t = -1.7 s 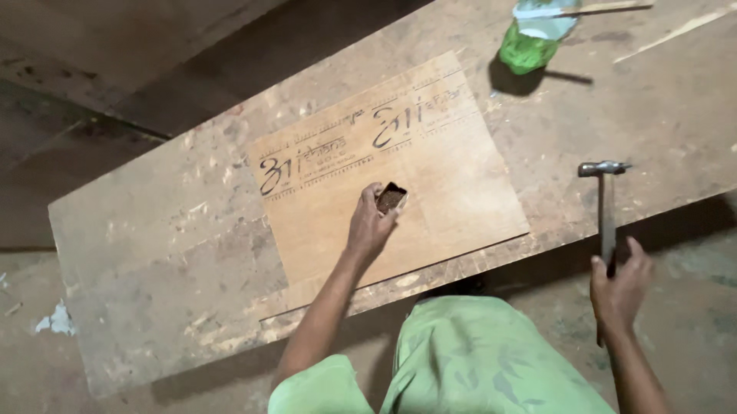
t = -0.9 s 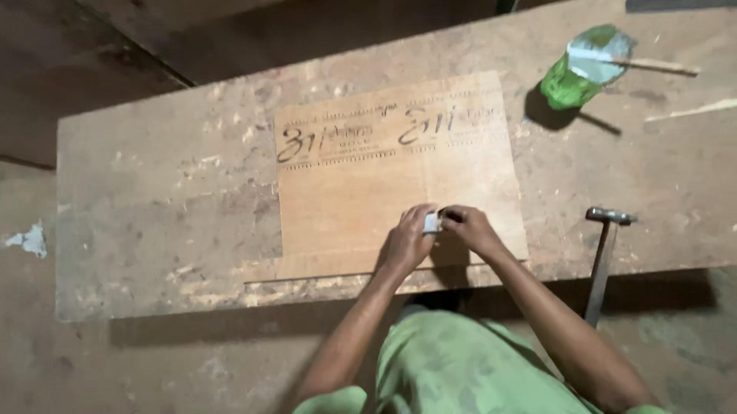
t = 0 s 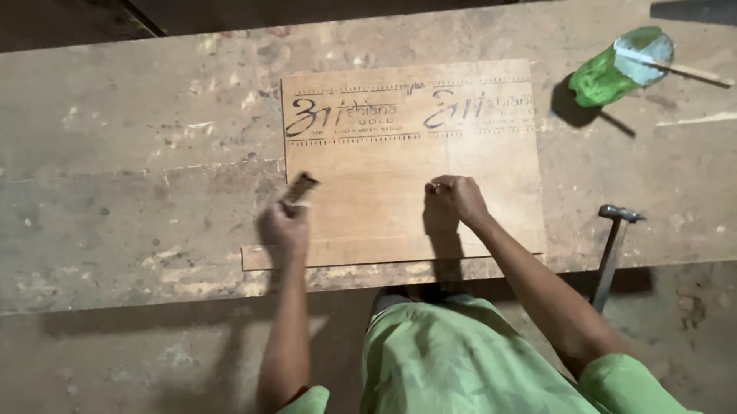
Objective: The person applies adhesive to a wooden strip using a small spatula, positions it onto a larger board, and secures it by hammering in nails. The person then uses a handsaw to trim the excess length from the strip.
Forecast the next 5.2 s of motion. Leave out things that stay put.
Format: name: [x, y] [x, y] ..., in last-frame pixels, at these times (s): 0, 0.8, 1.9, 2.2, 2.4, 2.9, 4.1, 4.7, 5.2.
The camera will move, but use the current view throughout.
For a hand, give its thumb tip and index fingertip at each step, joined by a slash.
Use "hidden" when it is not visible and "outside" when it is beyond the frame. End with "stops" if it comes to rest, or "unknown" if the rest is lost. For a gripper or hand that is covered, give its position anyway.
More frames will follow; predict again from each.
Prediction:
hammer with wooden handle: [610, 255] [586, 283] [626, 298] [624, 299] [609, 283] [591, 278] [613, 288] [588, 285] [582, 283]
small open cardboard nail box: [299, 191] [248, 182] stops
left hand: [307, 206]/[283, 195] [428, 196]/[433, 190] [527, 236]/[527, 233] [525, 235]/[524, 233] [521, 234]/[522, 232] [522, 235]/[521, 229] [526, 245]/[533, 224] stops
right hand: [445, 193]/[438, 184] [555, 309]/[591, 301] [611, 347]/[619, 337] [621, 336]/[629, 313] [608, 323]/[622, 295] [595, 321]/[601, 292] [610, 315]/[609, 292] [575, 305]/[578, 281] [572, 305]/[576, 281]

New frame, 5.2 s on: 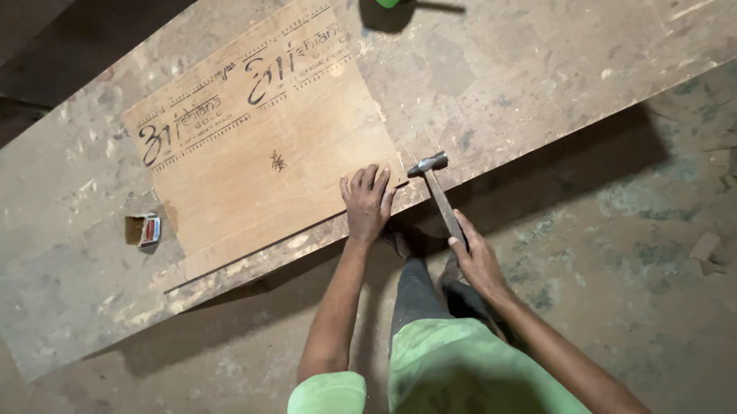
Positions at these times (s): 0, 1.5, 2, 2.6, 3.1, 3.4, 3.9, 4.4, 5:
hammer with wooden handle: [447, 214] [464, 220] [444, 198] [470, 208] [439, 204] [466, 214] [453, 196] [499, 151] [499, 151]
right hand: [452, 238]/[456, 209] [452, 243]/[463, 209] [467, 238]/[449, 204] [470, 240]/[464, 214] [464, 241]/[450, 211] [464, 240]/[463, 220] [475, 231]/[461, 200] [420, 182]/[408, 156] [432, 177]/[418, 165]

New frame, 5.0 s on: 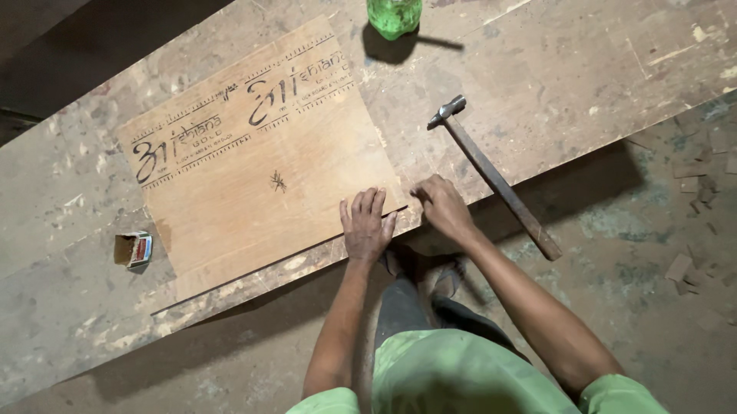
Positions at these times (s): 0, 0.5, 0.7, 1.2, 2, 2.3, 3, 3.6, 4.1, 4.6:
hammer with wooden handle: [493, 176] [493, 176] [493, 176] [493, 176] [487, 175] [508, 207] [477, 146] [483, 176] [531, 223] [529, 220]
left hand: [395, 216]/[381, 189] [393, 216]/[380, 190] [394, 216]/[380, 190] [395, 218]/[380, 192] [403, 212]/[386, 185] [397, 214]/[378, 185] [398, 213]/[381, 185] [397, 214]/[379, 185] [425, 212]/[411, 182] [302, 194]/[298, 190]
right hand: [427, 202]/[413, 190] [413, 207]/[400, 180] [415, 219]/[403, 188] [436, 240]/[429, 211] [500, 213]/[515, 180] [499, 219]/[508, 191] [430, 156]/[415, 142] [438, 171]/[414, 156] [504, 209]/[522, 173] [518, 249]/[527, 231]

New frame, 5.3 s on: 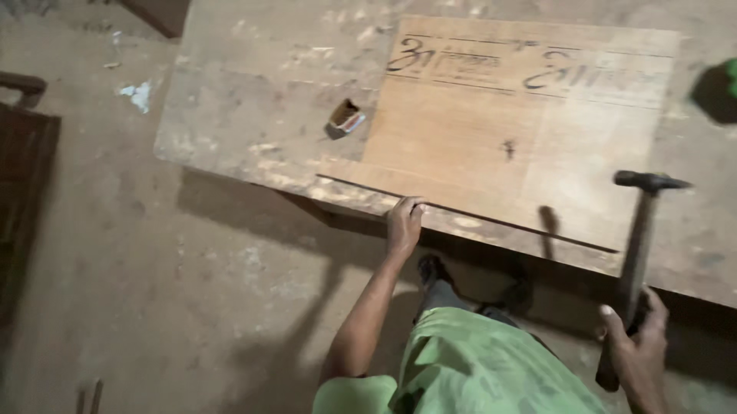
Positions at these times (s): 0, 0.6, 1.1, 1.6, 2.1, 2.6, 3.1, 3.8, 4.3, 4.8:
hammer with wooden handle: [633, 265] [453, 245] [412, 222] [384, 208] [403, 213] [383, 215] [373, 204] [377, 209] [387, 202] [403, 226]
left hand: [422, 200]/[424, 195] [347, 174]/[345, 170] [354, 173]/[353, 169] [353, 172]/[349, 167] [351, 181]/[346, 155] [350, 179]/[352, 156] [349, 180]/[351, 156] [348, 181]/[350, 151] [342, 181]/[349, 151] [354, 169]/[344, 140]
right hand: [607, 310]/[632, 294] [443, 292]/[456, 276] [416, 260]/[425, 229] [397, 239]/[391, 210] [415, 263]/[412, 229] [394, 255]/[394, 225] [387, 241]/[382, 213] [398, 243]/[386, 211] [400, 243]/[394, 216] [399, 257]/[418, 229]

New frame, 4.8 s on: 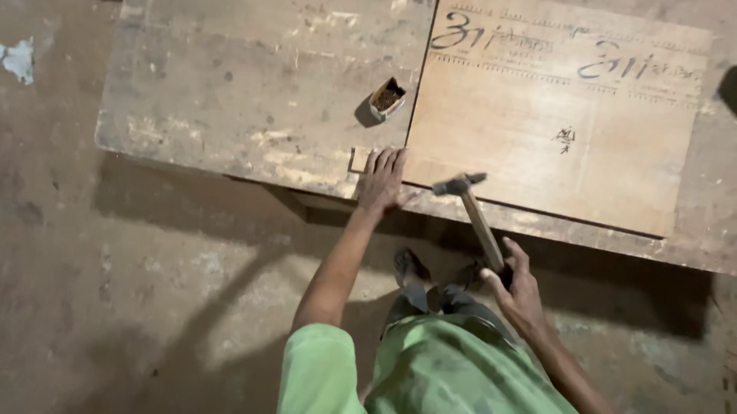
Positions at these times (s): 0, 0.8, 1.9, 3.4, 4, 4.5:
hammer with wooden handle: [486, 239] [481, 246] [607, 252] [464, 213] stops
left hand: [405, 175]/[403, 144] [391, 182]/[413, 161] [547, 154]/[544, 147] [402, 175]/[407, 167] [399, 171]/[396, 158] [398, 168]/[394, 159]
right hand: [486, 272]/[503, 242] [469, 250]/[468, 224] [597, 273]/[607, 265] [466, 236]/[465, 205] [470, 234]/[472, 203] [469, 238]/[471, 212]

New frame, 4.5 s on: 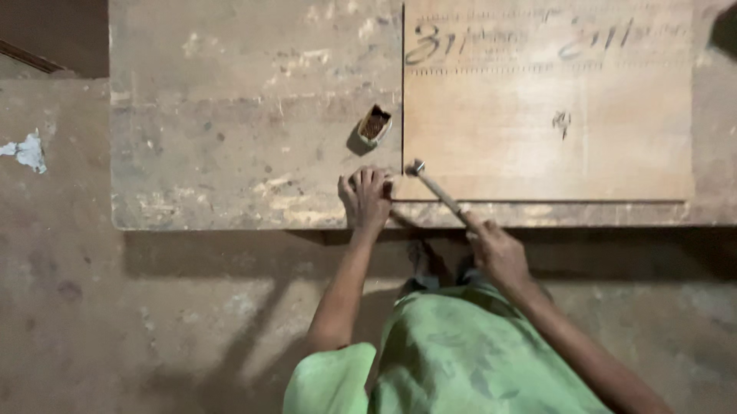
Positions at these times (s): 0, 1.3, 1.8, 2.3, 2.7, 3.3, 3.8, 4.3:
hammer with wooden handle: [463, 215] [679, 230] [701, 259] [731, 286] outside outside outside outside
left hand: [392, 183]/[385, 175] [556, 124]/[554, 118] [575, 123]/[573, 118] [665, 197]/[664, 194] [677, 200]/[674, 198] [667, 198]/[670, 184] [661, 193]/[665, 169] [664, 192]/[671, 169]
right hand: [473, 240]/[469, 216] [670, 255]/[690, 234] [692, 276]/[710, 262] [712, 291]/outside outside outside outside outside

